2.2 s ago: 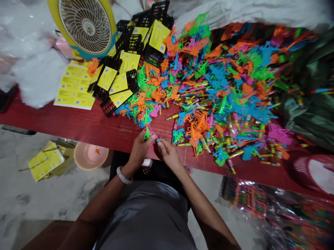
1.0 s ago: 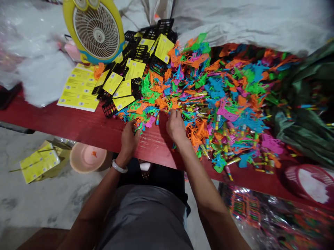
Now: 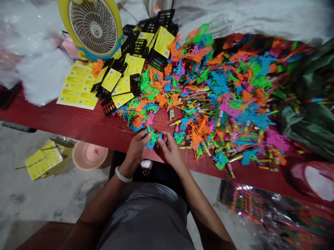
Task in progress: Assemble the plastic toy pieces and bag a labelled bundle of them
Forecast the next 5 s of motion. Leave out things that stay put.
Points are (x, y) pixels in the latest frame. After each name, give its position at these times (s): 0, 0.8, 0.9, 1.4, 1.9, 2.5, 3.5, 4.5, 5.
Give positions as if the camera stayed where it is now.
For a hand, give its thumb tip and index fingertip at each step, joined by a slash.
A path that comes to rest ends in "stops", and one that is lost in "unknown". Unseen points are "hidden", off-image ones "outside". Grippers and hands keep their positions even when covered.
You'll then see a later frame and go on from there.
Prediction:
green toy gun with orange plane: hidden hidden hidden hidden hidden hidden hidden (158, 121) (158, 137)
left hand: (154, 133)/(152, 133) (156, 135)/(152, 137) (156, 136)/(152, 137) (154, 136)/(151, 139) (153, 140)/(150, 142) (161, 145)/(153, 136) (157, 140)/(153, 140) (145, 129)/(144, 122) (153, 138)/(159, 134)
right hand: (159, 138)/(159, 133) (159, 143)/(158, 140) (159, 143)/(158, 140) (161, 147)/(155, 140) (162, 149)/(155, 143) (163, 147)/(159, 142) (162, 150)/(156, 145) (165, 127)/(165, 132) (163, 132)/(161, 138)

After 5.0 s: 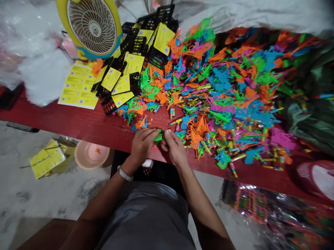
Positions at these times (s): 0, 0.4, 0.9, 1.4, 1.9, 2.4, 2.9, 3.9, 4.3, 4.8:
pink toy gun with green plane: (151, 118) (151, 118) (151, 118) (151, 118) (158, 134) (152, 137) (151, 138) (153, 152) (156, 158) hidden
green toy gun with orange plane: (158, 137) (151, 142) (150, 142) (151, 138) hidden hidden hidden hidden hidden hidden
left hand: (153, 137)/(158, 134) (153, 137)/(152, 135) (153, 136)/(151, 136) (156, 135)/(153, 139) (157, 139)/(154, 132) (153, 140)/(152, 135) (151, 135)/(149, 135) (156, 145)/(153, 149) (158, 149)/(156, 153) (144, 127)/(142, 122)
right hand: (163, 132)/(161, 137) (157, 140)/(159, 144) (157, 144)/(154, 139) (156, 148)/(153, 144) (171, 113)/(173, 110) (169, 118)/(168, 114) (155, 144)/(156, 141) (161, 147)/(155, 145) (163, 154)/(158, 152) (185, 112)/(182, 110)

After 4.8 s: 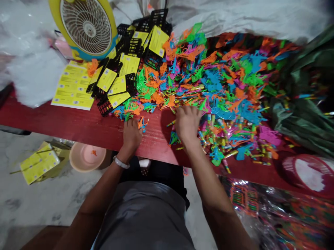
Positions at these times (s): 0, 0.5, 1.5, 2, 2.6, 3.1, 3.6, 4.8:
blue toy gun with orange plane: (141, 125) (135, 124) (147, 136) (148, 136) hidden hidden hidden hidden
blue toy gun with orange plane: hidden hidden (132, 128) (132, 128) (136, 130) (135, 132) (131, 131) (143, 137)
left hand: (141, 128)/(138, 122) (138, 128)/(136, 126) (153, 133)/(148, 134) (154, 135)/(150, 134) (138, 135)/(135, 126) (137, 136)/(133, 130) (133, 132)/(128, 129) (149, 134)/(145, 135)
right hand: (180, 112)/(178, 110) (163, 120)/(161, 119) (156, 139)/(154, 137) (154, 142)/(150, 138) (167, 114)/(164, 104) (172, 110)/(169, 108) (156, 134)/(153, 131) (153, 142)/(148, 136)

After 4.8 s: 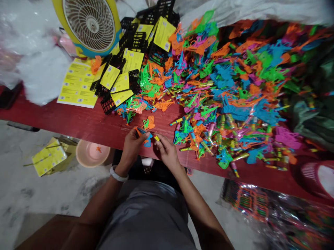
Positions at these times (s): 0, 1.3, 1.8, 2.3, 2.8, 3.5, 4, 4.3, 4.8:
blue toy gun with orange plane: (145, 136) (162, 127) hidden hidden hidden hidden hidden hidden hidden
orange toy gun with green plane: (149, 123) (149, 123) (142, 125) (142, 128) (142, 133) (146, 134) (150, 138) (150, 137) (153, 141)
orange toy gun: (164, 105) (164, 105) (161, 116) (158, 126) (162, 124) stops
left hand: (151, 133)/(148, 133) (154, 129)/(150, 126) (144, 127)/(144, 121) unknown
right hand: (156, 141)/(151, 134) (176, 136)/(172, 128) (159, 112)/(161, 107) (158, 110)/(158, 107) (155, 135)/(153, 131) (155, 143)/(150, 139) (156, 146)/(157, 148) stops

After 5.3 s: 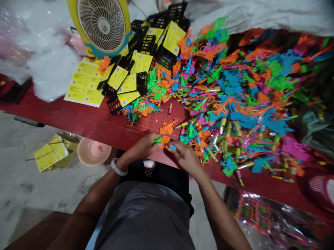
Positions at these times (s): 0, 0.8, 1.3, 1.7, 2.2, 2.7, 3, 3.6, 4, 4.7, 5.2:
orange toy gun with green plane: hidden (146, 118) (142, 119) (145, 118) (151, 136) (154, 139) (153, 139) (161, 136) hidden hidden hidden
blue toy gun with green plane: hidden hidden (153, 113) (153, 113) (153, 113) (153, 113) (153, 113) (153, 113) (157, 119) (158, 131) (152, 137)
left hand: (160, 142)/(159, 140) (142, 121)/(146, 114) (137, 121)/(138, 115) (141, 123)/(142, 123) (157, 135)/(156, 133) (160, 137)/(160, 135) (159, 136)/(158, 136) (167, 134)/(167, 134) (154, 126)/(158, 120) (155, 135)/(153, 129) (156, 135)/(154, 133)
right hand: (170, 146)/(168, 146) (151, 116)/(151, 107) (148, 121)/(148, 115) (160, 129)/(156, 127) (162, 137)/(160, 135) (163, 136)/(161, 136) (163, 137)/(160, 138) (174, 139)/(170, 136) (174, 109)/(168, 105) (163, 131)/(166, 138) (165, 136)/(162, 135)

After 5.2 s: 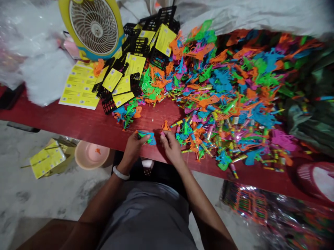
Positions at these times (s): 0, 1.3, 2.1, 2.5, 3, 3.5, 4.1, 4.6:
blue toy gun with orange plane: hidden hidden hidden hidden hidden (136, 128) (147, 139) (151, 144)
left hand: (152, 135)/(150, 134) (140, 123)/(141, 117) (138, 127)/(138, 120) (138, 130)/(139, 124) (131, 124)/(134, 125) (130, 123)/(132, 130) (147, 130)/(146, 130) (150, 139)/(149, 137)
right hand: (160, 136)/(158, 135) (193, 114)/(192, 102) (156, 117)/(157, 112) (149, 120)/(148, 118) (156, 110)/(153, 108) (148, 118)/(152, 118) (150, 129)/(154, 133) (158, 137)/(160, 136)

